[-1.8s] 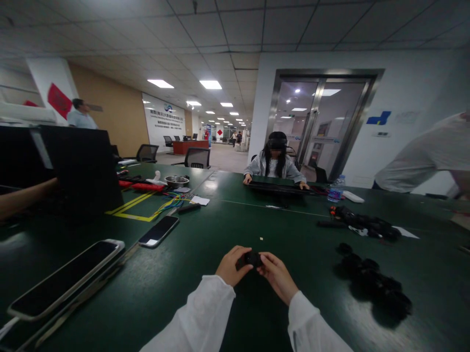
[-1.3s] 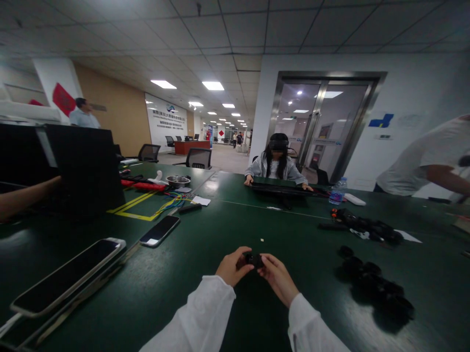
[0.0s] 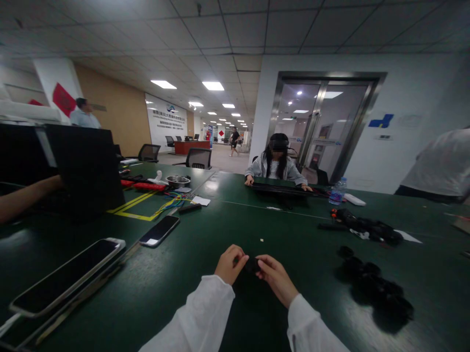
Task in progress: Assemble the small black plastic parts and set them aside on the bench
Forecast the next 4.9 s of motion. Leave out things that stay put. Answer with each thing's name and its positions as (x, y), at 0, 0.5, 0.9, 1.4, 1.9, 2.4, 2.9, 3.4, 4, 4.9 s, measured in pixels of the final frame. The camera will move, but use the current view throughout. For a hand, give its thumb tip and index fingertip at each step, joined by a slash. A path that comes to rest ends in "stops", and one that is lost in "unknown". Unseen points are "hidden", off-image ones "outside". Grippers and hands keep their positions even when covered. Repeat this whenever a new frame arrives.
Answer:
left hand: (246, 255)/(243, 263) (248, 267)/(252, 252) (248, 259)/(251, 254) (252, 265)/(248, 262) (249, 261)/(244, 265) (251, 263)/(246, 265) (251, 266)/(247, 260) (251, 265)/(251, 254) (249, 269)/(252, 249) (249, 258)/(241, 267)

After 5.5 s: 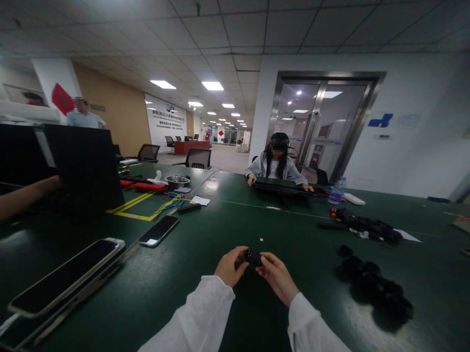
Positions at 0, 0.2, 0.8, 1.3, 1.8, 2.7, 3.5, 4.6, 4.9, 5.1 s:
left hand: (246, 264)/(249, 250) (248, 263)/(248, 253) (248, 259)/(244, 256) (245, 265)/(250, 250) (248, 257)/(244, 268) (251, 263)/(246, 264) (250, 268)/(251, 254) (250, 265)/(248, 253) (251, 265)/(249, 260) (247, 256)/(243, 270)

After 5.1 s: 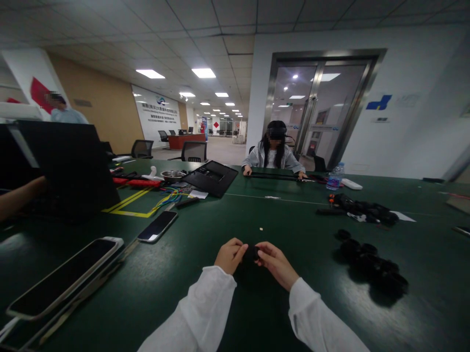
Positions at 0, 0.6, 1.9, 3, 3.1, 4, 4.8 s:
left hand: (247, 246)/(244, 260) (249, 255)/(251, 241) (248, 248)/(243, 257) (248, 249)/(247, 246) (248, 249)/(247, 246) (250, 255)/(250, 244) (251, 261)/(253, 241)

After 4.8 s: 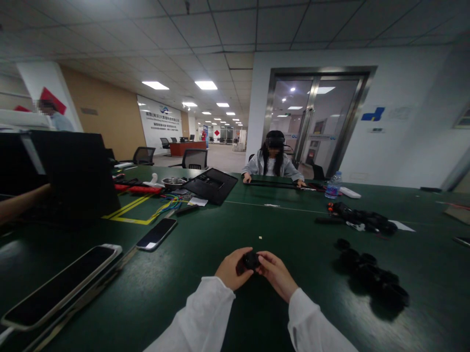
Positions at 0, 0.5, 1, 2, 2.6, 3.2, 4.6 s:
left hand: (250, 271)/(252, 250) (249, 261)/(246, 264) (248, 263)/(247, 252) (244, 264)/(251, 249) (246, 255)/(244, 265) (244, 263)/(248, 248) (245, 254)/(243, 267)

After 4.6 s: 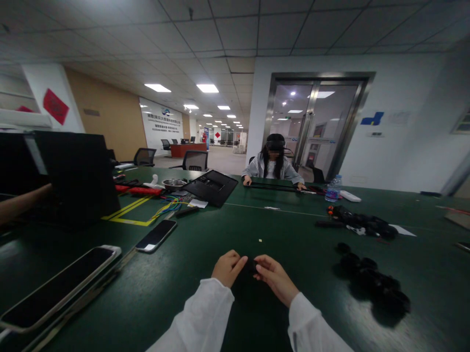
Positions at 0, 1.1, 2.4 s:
left hand: (245, 257)/(242, 270) (247, 264)/(249, 251) (246, 268)/(249, 252)

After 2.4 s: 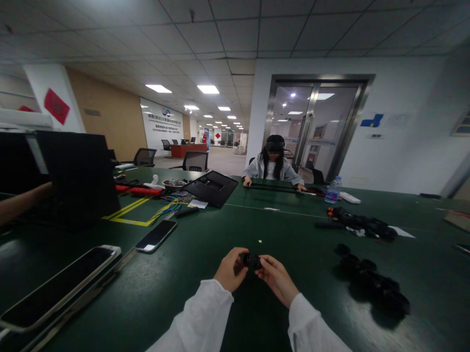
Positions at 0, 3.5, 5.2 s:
small black plastic part: (252, 261) outside (463, 351)
left hand: (245, 269)/(249, 253) (173, 239)/(183, 239) (201, 235)/(206, 237)
right hand: (262, 259)/(258, 259) (452, 341)/(447, 312) outside

